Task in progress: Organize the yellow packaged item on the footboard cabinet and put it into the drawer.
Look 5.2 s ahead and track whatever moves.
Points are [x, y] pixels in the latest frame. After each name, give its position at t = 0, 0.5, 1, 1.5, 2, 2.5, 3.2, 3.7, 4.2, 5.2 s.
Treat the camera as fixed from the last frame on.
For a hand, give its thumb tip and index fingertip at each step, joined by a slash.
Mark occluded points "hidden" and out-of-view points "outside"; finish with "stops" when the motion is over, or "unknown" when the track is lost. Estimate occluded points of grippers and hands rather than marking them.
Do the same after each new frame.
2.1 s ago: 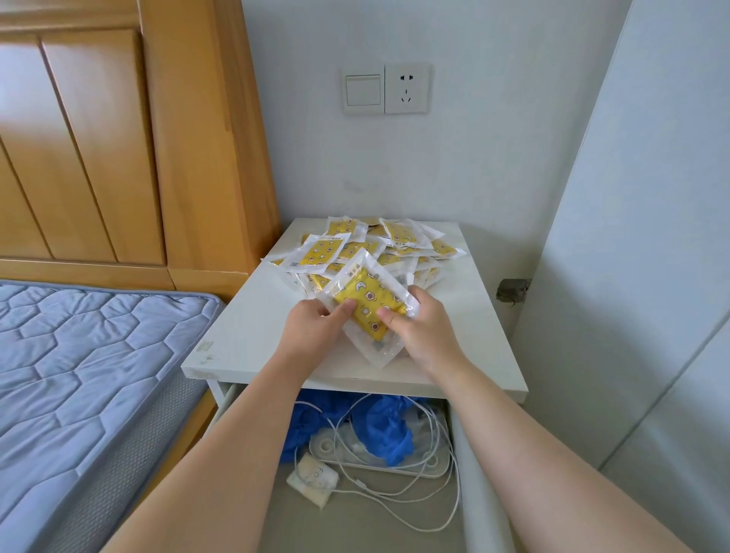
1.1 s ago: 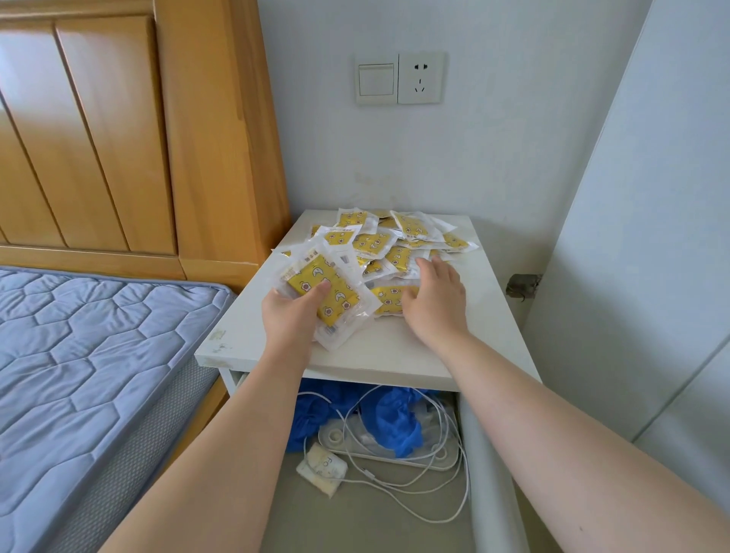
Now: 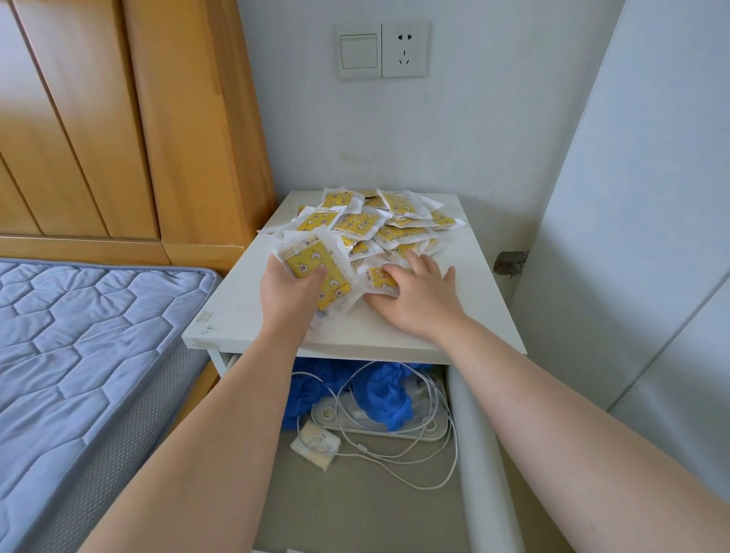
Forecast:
yellow and white packets: [319, 274] [318, 273] [324, 276] [344, 387] [336, 517] outside outside outside outside outside
yellow and white packets: [382, 277] [394, 283] [399, 282] [422, 361] [406, 490] [402, 523] outside outside outside outside
left hand: [321, 261]/[302, 245] [323, 261]/[304, 244] [330, 263]/[311, 245] [345, 348]/[338, 327] [334, 463]/[338, 460] [327, 507]/[329, 493] [302, 528]/[312, 503] [297, 538]/[312, 515] [281, 538]/[297, 517] outside/[285, 548]
right hand: [363, 290]/[381, 266] [384, 292]/[398, 275] [376, 275]/[398, 272] [415, 355]/[411, 355] [394, 475]/[392, 464] [388, 506]/[390, 492] outside outside/[413, 546] outside outside

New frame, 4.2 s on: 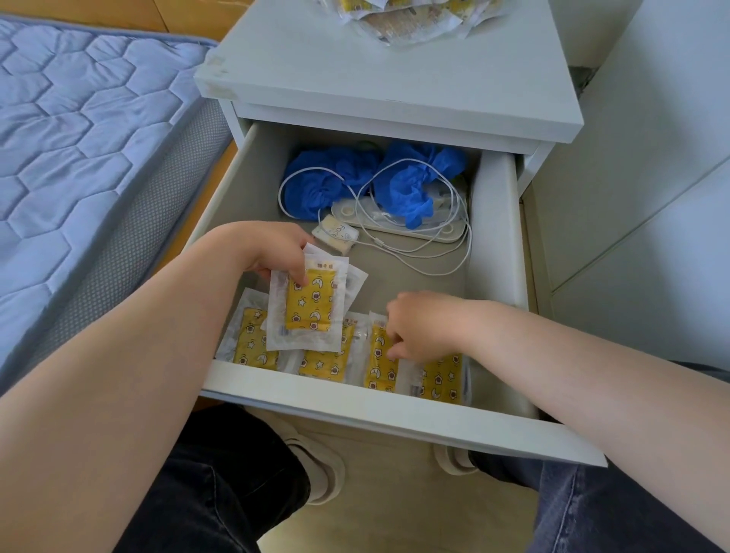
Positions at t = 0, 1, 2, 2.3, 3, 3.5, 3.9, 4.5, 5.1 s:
yellow and white packets: [310, 300] [292, 336] [277, 345] [277, 342] [291, 336] [291, 336] hidden hidden hidden
left hand: [307, 284]/[321, 273] [280, 346]/[309, 302] [300, 338]/[306, 303] [292, 331]/[293, 296] [359, 230]/[368, 208] [385, 72]/[387, 15] [395, 49]/outside [369, 20]/outside [418, 9]/outside
right hand: [383, 347]/[406, 345] [382, 305]/[383, 309] [379, 307]/[383, 309] [379, 306]/[382, 310] [410, 226]/[405, 217] [475, 60]/[466, 31] [445, 66]/[485, 2] [431, 30]/outside outside

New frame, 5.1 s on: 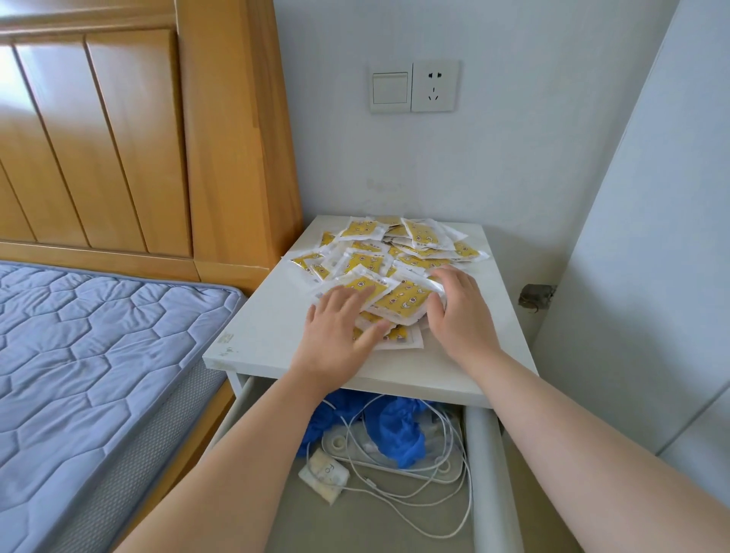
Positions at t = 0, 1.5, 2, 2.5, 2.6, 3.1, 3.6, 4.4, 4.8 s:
yellow and white packets: [365, 292] [379, 306] [398, 322] [419, 308] [420, 311] [308, 295] [307, 298] [338, 368] [343, 468]
yellow and white packets: [391, 335] [391, 335] [391, 335] [391, 335] [391, 335] [391, 335] [341, 347] [404, 434] [381, 536]
left hand: [386, 318]/[376, 284] [375, 324]/[366, 287] [393, 332]/[382, 308] [399, 312]/[397, 301] [380, 312]/[398, 293] [285, 316]/[294, 292] [285, 316]/[293, 289] [316, 385]/[327, 348] [344, 473]/[339, 452]
right hand: [433, 290]/[431, 267] [468, 287]/[469, 274] [465, 291]/[459, 286] [476, 289]/[470, 287] [477, 288]/[471, 285] [407, 307]/[397, 297] [355, 342]/[356, 320] [406, 376]/[409, 364] [390, 470]/[393, 459]

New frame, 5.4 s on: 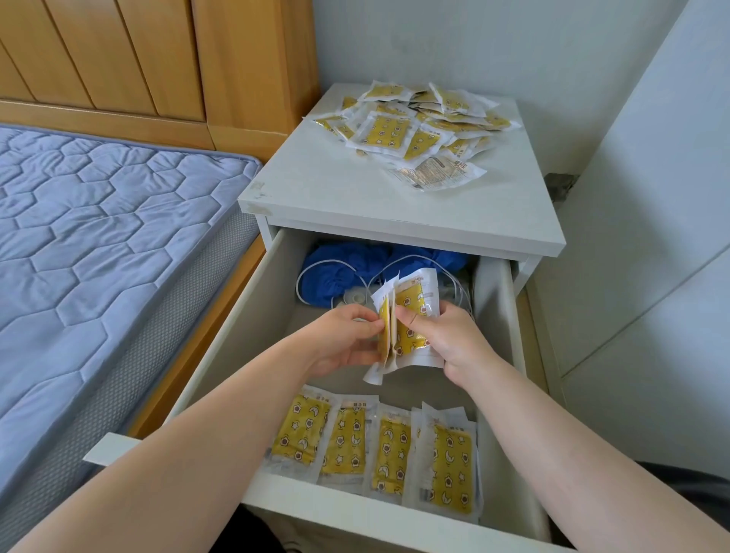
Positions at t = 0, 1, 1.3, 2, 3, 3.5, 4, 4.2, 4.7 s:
yellow and white packets: [382, 328] [323, 301] [324, 300] [338, 325] [386, 369] [379, 452] stops
yellow and white packets: [413, 318] [411, 334] [340, 409] [308, 426] [309, 429] [286, 432] stops
left hand: [384, 327]/[384, 327] [334, 294]/[332, 292] [334, 293]/[329, 288] [353, 318]/[349, 306] [324, 414]/[329, 382] [281, 413]/[309, 392] [319, 431]/[343, 398] [317, 434]/[346, 394] [350, 436]/[374, 392]
right hand: [389, 307]/[399, 304] [423, 325]/[421, 322] [356, 409]/[349, 396] [407, 281]/[402, 294] [395, 350]/[400, 345] [384, 434]/[389, 409] [363, 455]/[364, 411] [364, 454]/[358, 402] [425, 452]/[428, 414]

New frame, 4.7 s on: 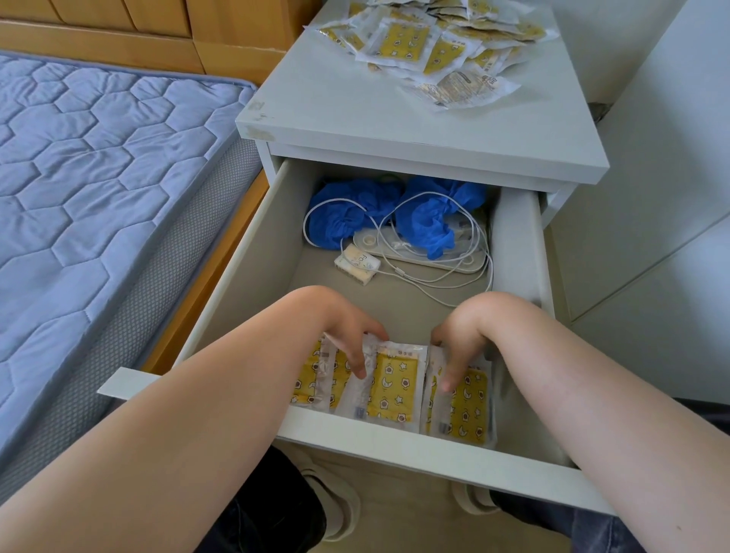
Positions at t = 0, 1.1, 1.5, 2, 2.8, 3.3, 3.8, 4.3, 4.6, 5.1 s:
yellow and white packets: hidden hidden hidden [446, 46] [440, 59] [465, 59] [457, 74] [442, 56] [407, 47] [383, 48]
left hand: [365, 374]/[387, 333] [387, 187]/[406, 175] [396, 114]/[397, 76] [402, 51]/[389, 21] [456, 74]/[425, 37] [449, 64]/[451, 53] [399, 83]/[447, 58] [419, 13]/[434, 62] [410, 47]/[409, 41] [385, 46]/[381, 40]
right hand: [441, 389]/[443, 354] [476, 188]/[461, 194] [489, 114]/[511, 76] [478, 90]/[478, 35] [490, 82]/[502, 26] [505, 80]/[518, 22] [494, 84]/[474, 62] [467, 90]/[465, 81] [477, 88]/[453, 50] [461, 61]/[478, 34]

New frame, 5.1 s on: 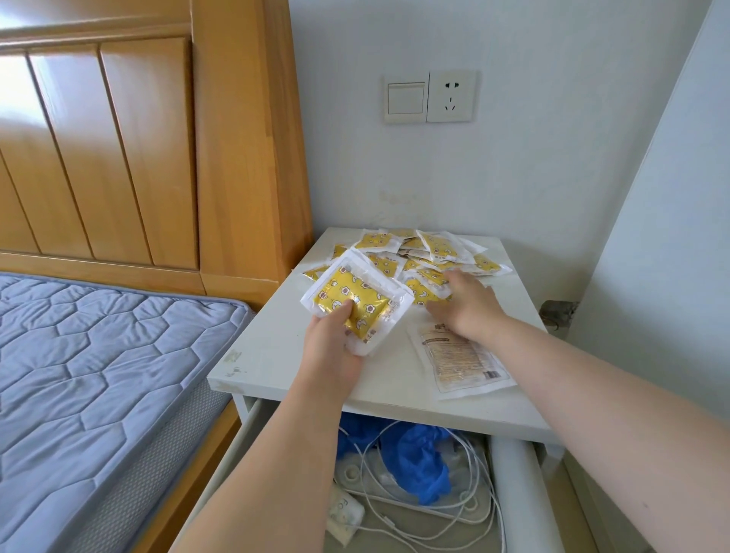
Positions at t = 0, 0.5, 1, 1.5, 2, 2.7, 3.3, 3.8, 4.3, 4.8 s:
yellow and white packets: [356, 301] [359, 299] [361, 300] [354, 299] [358, 301] [374, 356] [321, 509] [342, 542] [341, 539] outside
yellow and white packets: [429, 285] [427, 282] [440, 314] [457, 355] [460, 362] [466, 377] outside outside outside outside
left hand: [357, 303]/[354, 292] [361, 304]/[357, 291] [362, 303]/[356, 288] [359, 304]/[354, 295] [362, 306]/[356, 292] [371, 360]/[371, 338] [318, 517]/[326, 490] [338, 544]/[339, 511] [339, 541]/[336, 508] outside/[366, 537]
right hand: [428, 302]/[441, 277] [417, 300]/[440, 290] [464, 276]/[458, 286] [524, 336]/[486, 348] [438, 361]/[441, 320] [453, 355]/[472, 317] [456, 519]/[475, 520] outside outside [416, 536]/[421, 490]

